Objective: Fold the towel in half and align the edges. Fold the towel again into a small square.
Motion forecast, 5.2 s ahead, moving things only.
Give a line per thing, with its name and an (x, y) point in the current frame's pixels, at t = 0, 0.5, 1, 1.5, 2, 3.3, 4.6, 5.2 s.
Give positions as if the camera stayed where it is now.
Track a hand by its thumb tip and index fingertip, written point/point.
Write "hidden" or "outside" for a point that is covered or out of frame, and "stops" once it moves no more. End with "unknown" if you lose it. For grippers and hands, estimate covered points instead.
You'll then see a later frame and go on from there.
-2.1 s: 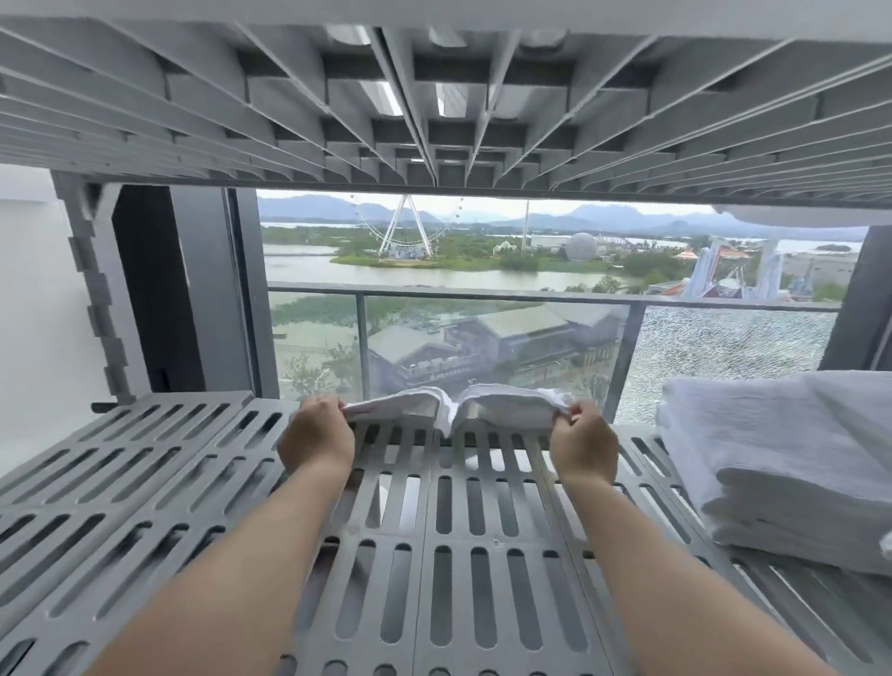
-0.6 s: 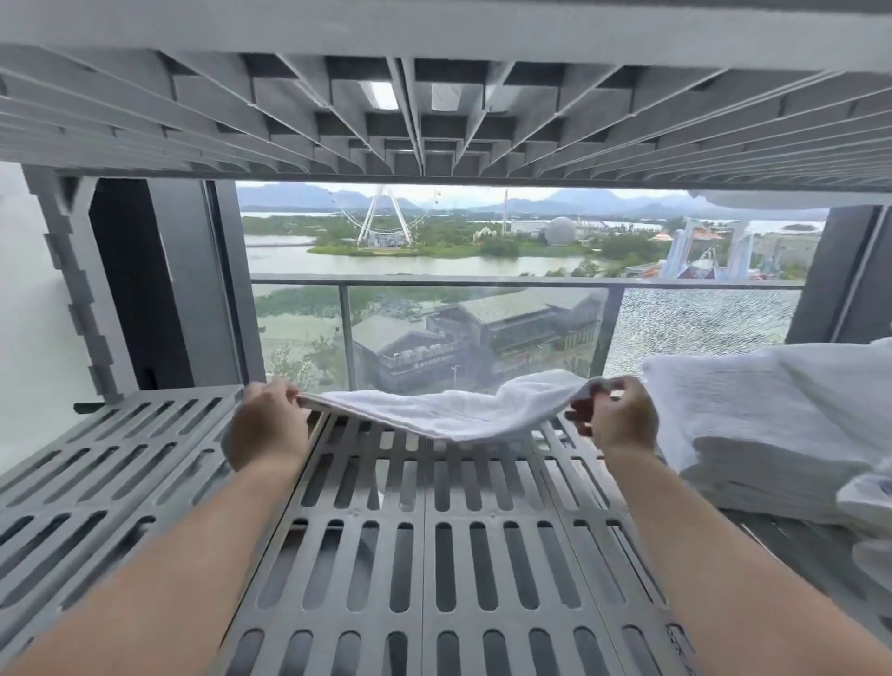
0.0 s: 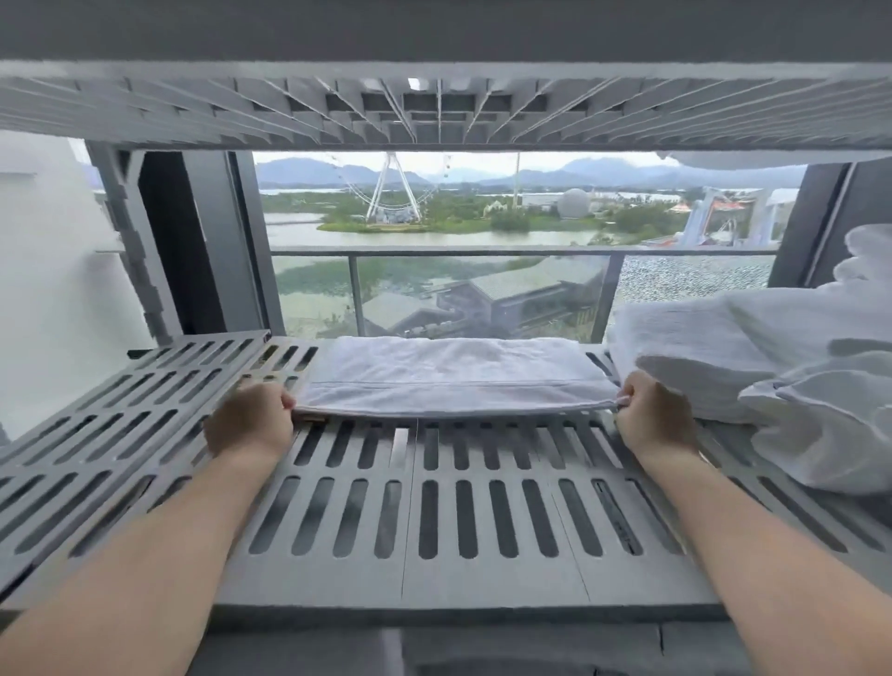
white hand towel: (454, 374) (453, 410) (445, 430) (439, 455) (437, 446) (479, 450) (464, 426) (471, 466)
left hand: (271, 405)/(287, 406) (230, 470)/(249, 468) (210, 525)/(224, 505) (201, 555)/(181, 526) (401, 536)/(400, 535) (451, 394)/(392, 388) (363, 340)/(377, 341) (347, 360)/(361, 361)
right hand: (639, 404)/(626, 405) (679, 469)/(660, 458) (713, 517)/(678, 502) (728, 558)/(695, 531) (571, 540)/(571, 535) (527, 369)/(530, 381) (537, 342)/(527, 340) (562, 367)/(557, 366)

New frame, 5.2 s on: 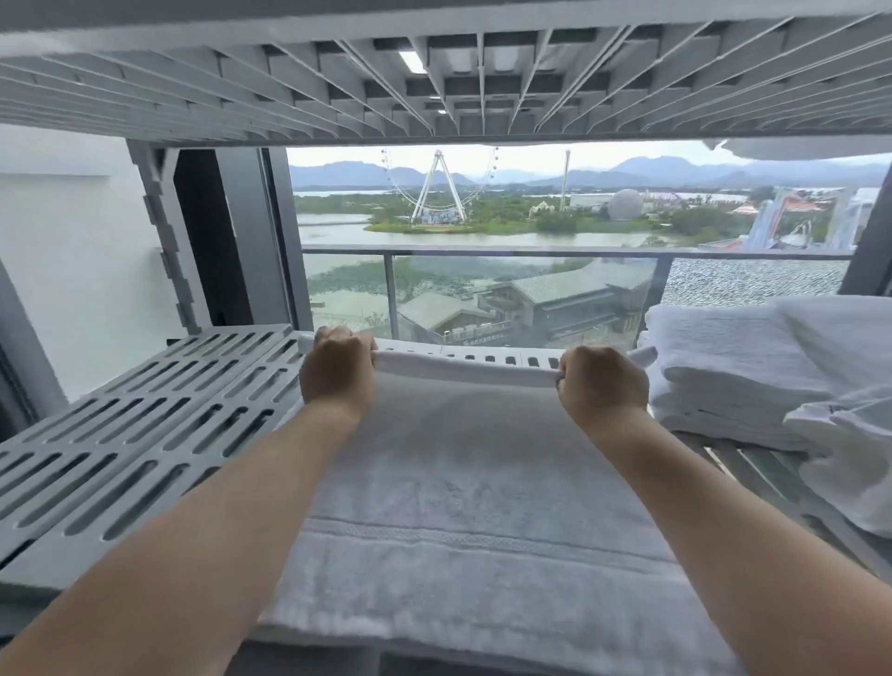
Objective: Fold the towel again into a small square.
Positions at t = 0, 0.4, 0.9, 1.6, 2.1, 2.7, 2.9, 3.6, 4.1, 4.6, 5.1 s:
white hand towel: (474, 474) (462, 495) (462, 496) (458, 494) (449, 492) (443, 509) (450, 541) (465, 499) (471, 422) (474, 431) (453, 429)
left hand: (351, 356)/(366, 358) (342, 430)/(355, 431) (329, 435)/(350, 428) (323, 439)/(329, 438) (332, 447)/(337, 442) (371, 510)/(372, 493) outside/(405, 572) (277, 491)/(312, 473) (361, 370)/(381, 367) (371, 377)/(392, 384) (557, 421)/(540, 400)
right hand: (579, 373)/(574, 373) (612, 448)/(591, 439) (612, 447)/(597, 446) (612, 459)/(598, 442) (614, 467)/(589, 462) (528, 551)/(519, 522) outside/(554, 611) (673, 534)/(640, 496) (593, 385)/(577, 380) (579, 387)/(566, 394) (577, 400)/(599, 404)

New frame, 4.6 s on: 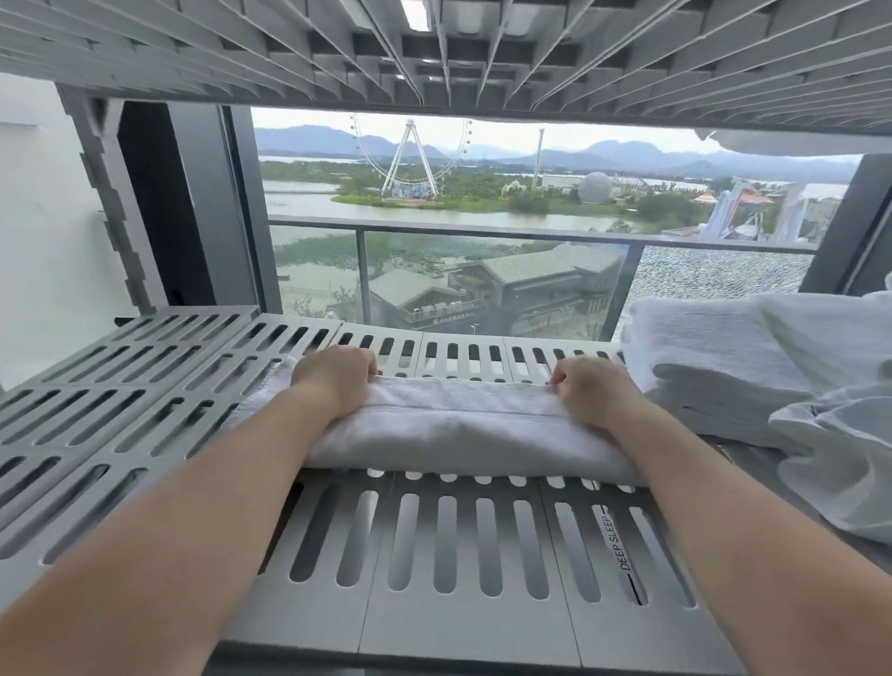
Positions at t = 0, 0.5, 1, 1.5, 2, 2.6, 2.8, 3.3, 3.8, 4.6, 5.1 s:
white hand towel: (460, 425) (441, 425) (448, 424) (457, 425) (417, 421) (316, 418) (317, 419) (340, 403) (358, 435) (521, 364) (699, 291)
left hand: (351, 369)/(373, 376) (549, 419)/(528, 395) (573, 427)/(543, 385) (578, 430)/(540, 388) (396, 380)/(392, 372) (240, 326)/(288, 369) (249, 315)/(281, 356) (319, 371)/(320, 370) (302, 427)/(350, 399) (486, 374)/(491, 313) (652, 306)/(657, 257)
right hand: (567, 382)/(553, 388) (566, 395)/(586, 398) (567, 382)/(590, 381) (583, 389)/(584, 393) (443, 301)/(448, 305) (292, 361)/(296, 368) (273, 339)/(281, 369) (229, 423)/(252, 419) (400, 465)/(434, 448) (572, 398)/(600, 325) (776, 323)/(773, 258)

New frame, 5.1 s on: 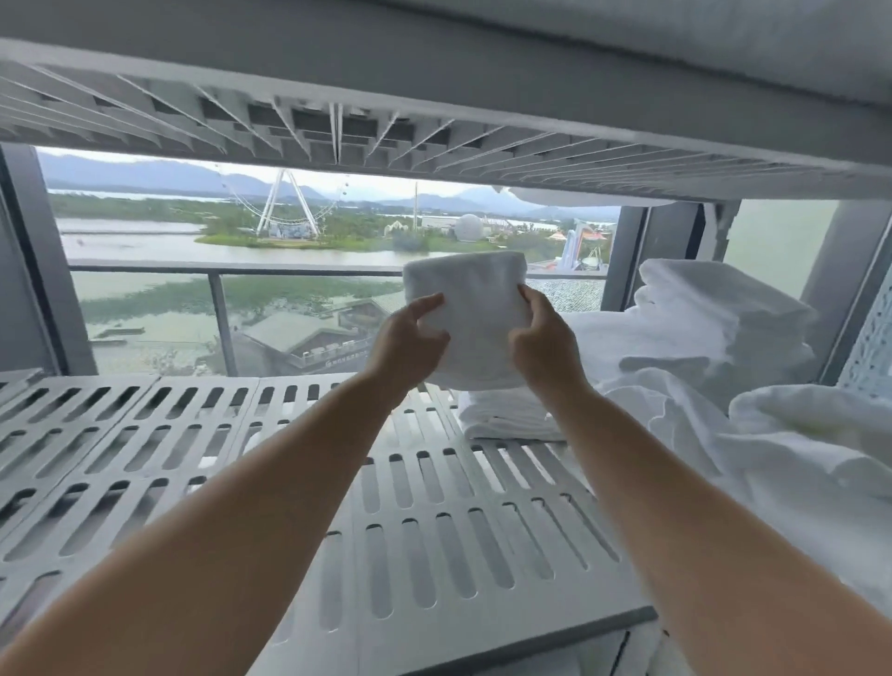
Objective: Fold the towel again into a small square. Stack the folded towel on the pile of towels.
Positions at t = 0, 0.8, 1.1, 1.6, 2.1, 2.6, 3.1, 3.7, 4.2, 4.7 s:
white hand towel: (471, 318) (513, 325) (500, 331) (495, 338) (500, 330) (510, 326) stops
white hand towel: (718, 460) (718, 460) (718, 460) (718, 460) (718, 460) (718, 460) (749, 496) (748, 509) (647, 520) (295, 541)
left hand: (439, 333)/(441, 291) (494, 307)/(483, 315) (493, 299)/(486, 295) (490, 322)/(480, 312) (473, 316)/(480, 331) (475, 366)/(476, 397) (614, 447)/(603, 494) (602, 429)/(597, 428) (422, 406)/(403, 396) outside
right hand: (526, 339)/(523, 287) (554, 317)/(560, 300) (524, 303)/(508, 298) (509, 326)/(511, 308) (522, 317)/(514, 318) (577, 344)/(565, 351) (683, 431)/(677, 395) (714, 415)/(702, 423) (618, 382)/(620, 396) (390, 382)/(387, 398)

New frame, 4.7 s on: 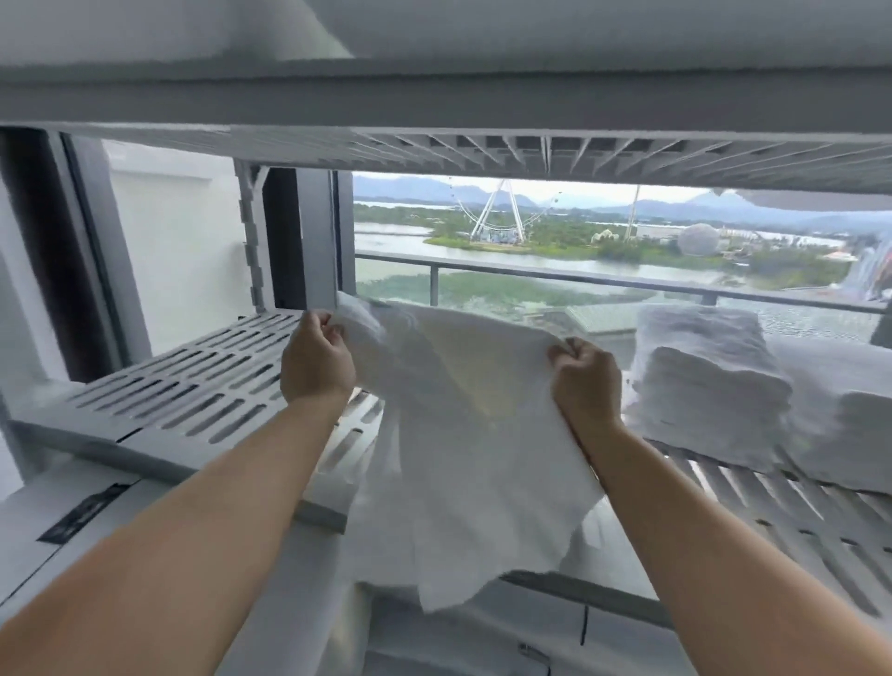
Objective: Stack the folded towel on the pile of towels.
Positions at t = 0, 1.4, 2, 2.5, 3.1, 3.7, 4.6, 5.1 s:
white hand towel: (467, 439) (427, 474) (442, 479) (441, 475) (467, 456) (452, 469) (446, 433) (433, 431)
left hand: (327, 326)/(328, 324) (372, 417)/(335, 418) (323, 389)/(304, 391) (319, 362)/(330, 372) (406, 338)/(418, 296) (409, 361)/(397, 344) (381, 419)/(375, 407) (366, 444)/(370, 452)
right hand: (557, 354)/(552, 368) (491, 402)/(498, 386) (409, 418)/(412, 403) (464, 409)/(470, 408) (514, 358)/(526, 332) (515, 368)/(530, 374) (428, 428)/(452, 427) (427, 472)/(456, 441)

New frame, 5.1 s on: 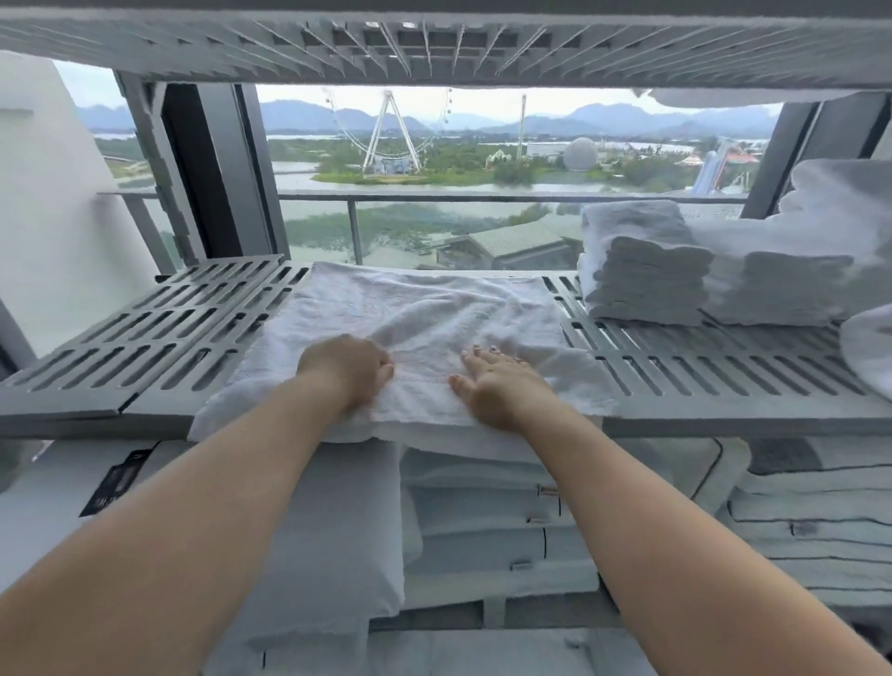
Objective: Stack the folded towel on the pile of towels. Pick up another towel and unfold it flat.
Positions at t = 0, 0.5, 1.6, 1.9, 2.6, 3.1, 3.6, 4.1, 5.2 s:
white hand towel: (418, 351) (432, 359) (438, 374) (442, 375) (431, 369) (433, 367) (415, 364) (400, 378) (405, 316)
left hand: (391, 360)/(390, 370) (544, 426)/(550, 371) (607, 418)/(606, 415) (622, 443)/(619, 427) (542, 421)/(527, 423) (527, 436)/(520, 410) (411, 472)/(431, 426) (423, 473)/(412, 464) (381, 313)/(376, 306)
right hand: (453, 373)/(465, 345) (600, 372)/(589, 359) (609, 400)/(599, 410) (620, 431)/(600, 420) (604, 375)/(588, 350) (607, 379)/(595, 377) (570, 372)/(552, 359) (562, 375)/(551, 377) (402, 334)/(405, 337)

